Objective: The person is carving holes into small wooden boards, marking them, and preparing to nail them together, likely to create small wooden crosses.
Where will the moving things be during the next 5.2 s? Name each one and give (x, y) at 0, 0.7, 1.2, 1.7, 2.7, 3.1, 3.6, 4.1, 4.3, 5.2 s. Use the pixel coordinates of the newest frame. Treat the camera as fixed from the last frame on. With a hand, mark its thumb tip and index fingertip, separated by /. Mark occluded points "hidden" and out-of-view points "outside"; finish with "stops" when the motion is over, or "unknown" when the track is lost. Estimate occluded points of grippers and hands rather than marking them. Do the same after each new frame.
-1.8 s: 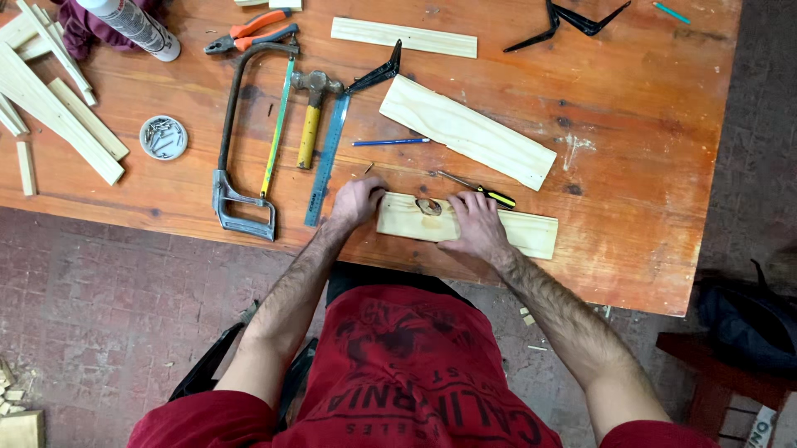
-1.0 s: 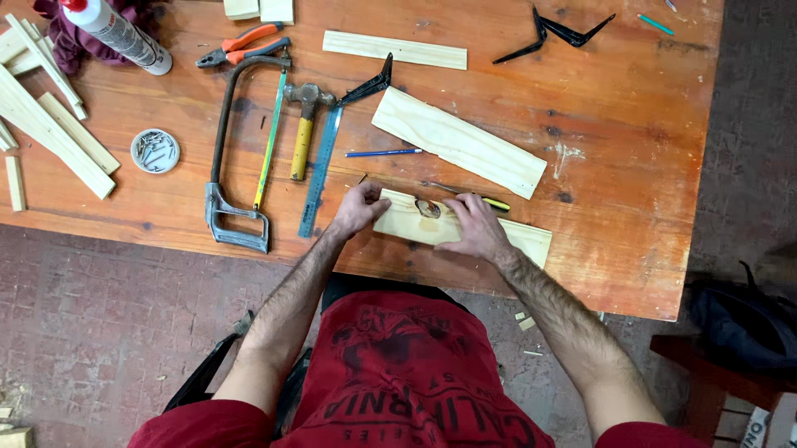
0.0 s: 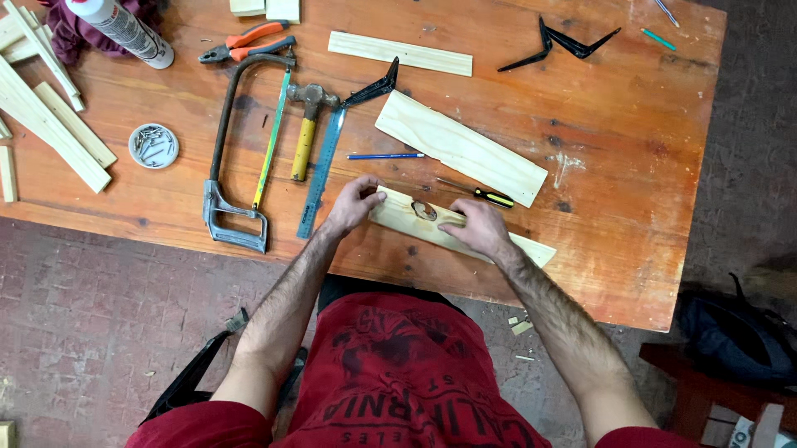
small screw: (364, 181) (364, 181) (364, 181) (364, 181) (385, 181) (401, 207) (396, 209) stops
left hand: (386, 196)/(386, 185) (384, 225)/(385, 221) (380, 207)/(380, 202) (385, 223)/(388, 214) (382, 222)/(383, 216) stops
right hand: (443, 228)/(450, 211) (440, 241)/(450, 234) (438, 231)/(448, 229) (436, 224)/(446, 228) (379, 186)/(379, 181) (399, 210)/(398, 206) (396, 208)/(394, 206) stops

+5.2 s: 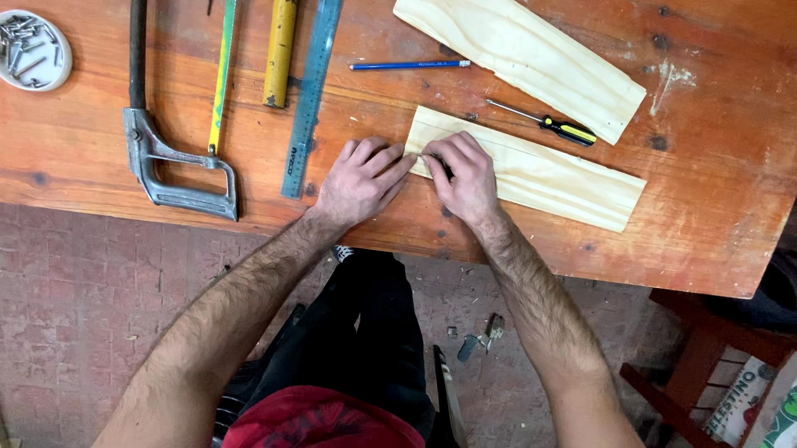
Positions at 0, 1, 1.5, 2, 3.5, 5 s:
left hand: (406, 170)/(411, 162) (406, 172)/(414, 159) (405, 171)/(412, 160) (407, 170)/(410, 162) (402, 163)/(404, 159) (423, 170)/(423, 157)

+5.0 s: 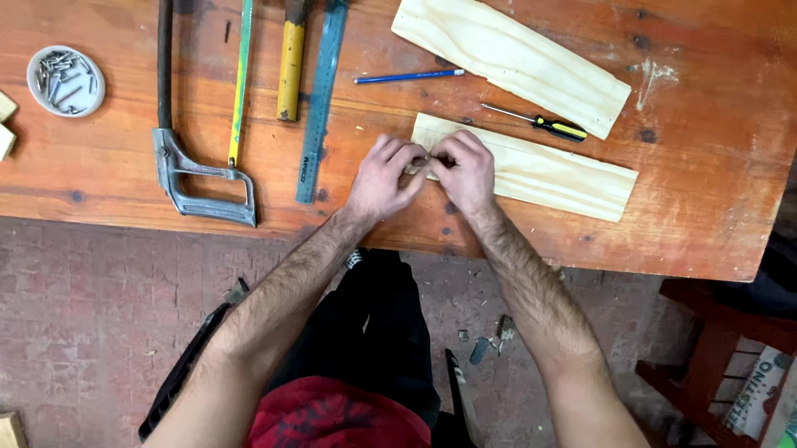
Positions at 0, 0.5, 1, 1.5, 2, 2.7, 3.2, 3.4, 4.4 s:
small screw: (425, 161) (419, 145) (422, 152) (421, 152) (422, 151) (422, 151) (424, 150) (425, 149) (422, 158)
left hand: (426, 169)/(426, 156) (412, 147)/(419, 143) (413, 151)/(421, 150) (413, 151)/(420, 148) (412, 152)/(420, 148) (415, 151)/(422, 148) (416, 152)/(427, 143) (415, 151)/(427, 140) (419, 159)/(427, 127)
right hand: (426, 155)/(434, 153) (437, 151)/(438, 137) (423, 149)/(429, 145) (424, 149)/(428, 147) (426, 149)/(429, 147) (424, 149)/(427, 147) (425, 151)/(429, 148) (424, 151)/(430, 148) (436, 147)/(438, 143)

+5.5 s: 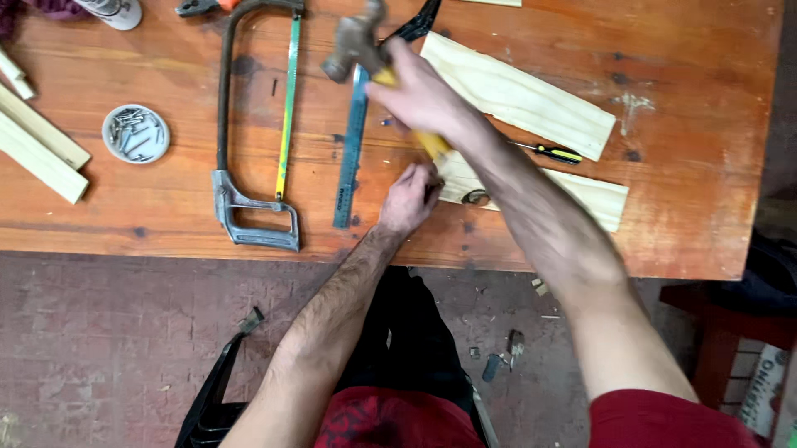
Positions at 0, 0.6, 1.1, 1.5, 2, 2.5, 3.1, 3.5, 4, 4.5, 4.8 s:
pine board with dark knot: (533, 193) (533, 193) (533, 193) (533, 175) stops
yellow-handled hammer: (389, 87) (481, 205) (484, 208) (508, 177) stops
left hand: (441, 188)/(429, 180) (440, 185)/(434, 174) (441, 184)/(441, 173) (442, 189)/(449, 176) (443, 186)/(447, 180) (415, 157)/(418, 151) (350, 122)/(346, 109) (444, 200)/(449, 186) stops
right hand: (369, 85)/(382, 73) (461, 209)/(477, 201) (467, 204)/(486, 198) (491, 177)/(503, 157) stops

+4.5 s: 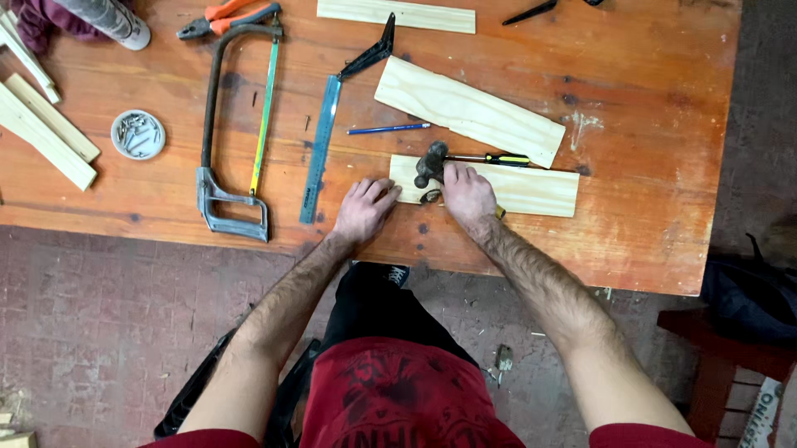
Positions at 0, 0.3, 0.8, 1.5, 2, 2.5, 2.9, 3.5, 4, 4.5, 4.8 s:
plain wide pine board: (468, 112) (468, 112) (468, 112) (468, 112) (468, 112) (468, 112) (468, 112) (466, 108) (477, 97) (501, 114) (495, 122)
yellow-handled hammer: (458, 184) (459, 184) (486, 189) (586, 146) (605, 121) (590, 107) (591, 101) stops
yellow and black screwdriver: (491, 158) (491, 158) (491, 158) (493, 155) (480, 147) (401, 115) (348, 144) (335, 154) stops
blue pencil: (389, 128) (389, 128) (389, 128) (389, 128) (389, 128) (389, 128) (389, 128) (389, 128) (389, 128) (381, 114) (363, 120)
left hand: (396, 201)/(398, 193) (397, 201)/(400, 191) (395, 198)/(392, 190) (473, 165)/(473, 157) (463, 152)/(462, 149) (390, 131)/(389, 128) (344, 156)/(341, 156) (335, 166)/(331, 166) (372, 143)/(368, 123) (371, 130)/(367, 128) (360, 137)/(354, 135)
right hand: (439, 187)/(450, 172) (439, 186)/(451, 170) (473, 190)/(476, 182) (565, 149)/(574, 133) (583, 123)/(595, 105) (565, 109)/(577, 91) (565, 106)/(576, 84) (494, 152)/(507, 94) (529, 140)/(530, 94) (557, 138)/(535, 115) (532, 136)/(524, 125)

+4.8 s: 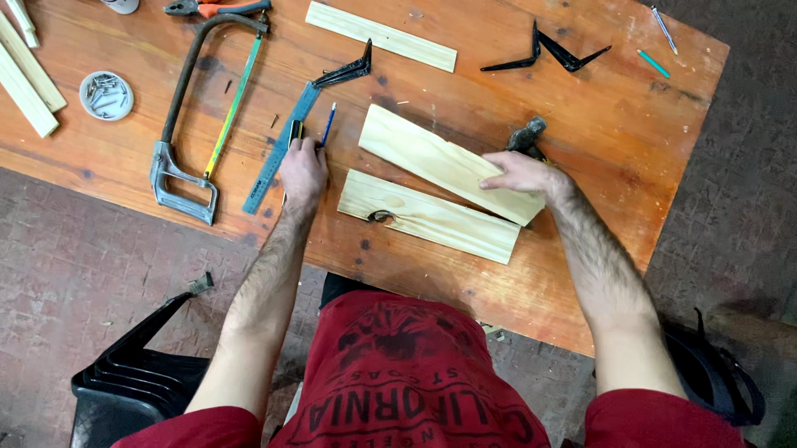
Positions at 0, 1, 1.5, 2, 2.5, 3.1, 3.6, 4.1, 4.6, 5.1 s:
plain wide pine board: (451, 164) (438, 168) (440, 174) (453, 163) (448, 170) (447, 171) (447, 171) (447, 171) (448, 171) (434, 93)
left hand: (322, 150)/(316, 146) (374, 221)/(353, 163) (374, 221)/(353, 164) (375, 221)/(355, 167) (374, 221)/(356, 168) (369, 228)/(360, 180) (370, 217)/(360, 177) (370, 221)/(360, 179) (369, 226)/(361, 182) (367, 218)/(358, 176)
right hand: (478, 187)/(475, 175) (457, 206)/(457, 156) (454, 203)/(456, 158) (463, 178)/(467, 167) (444, 197)/(460, 176) (429, 246)/(430, 208) (430, 240)/(431, 210) (427, 241)/(431, 206) (436, 199)/(451, 153) (439, 156)/(483, 103)

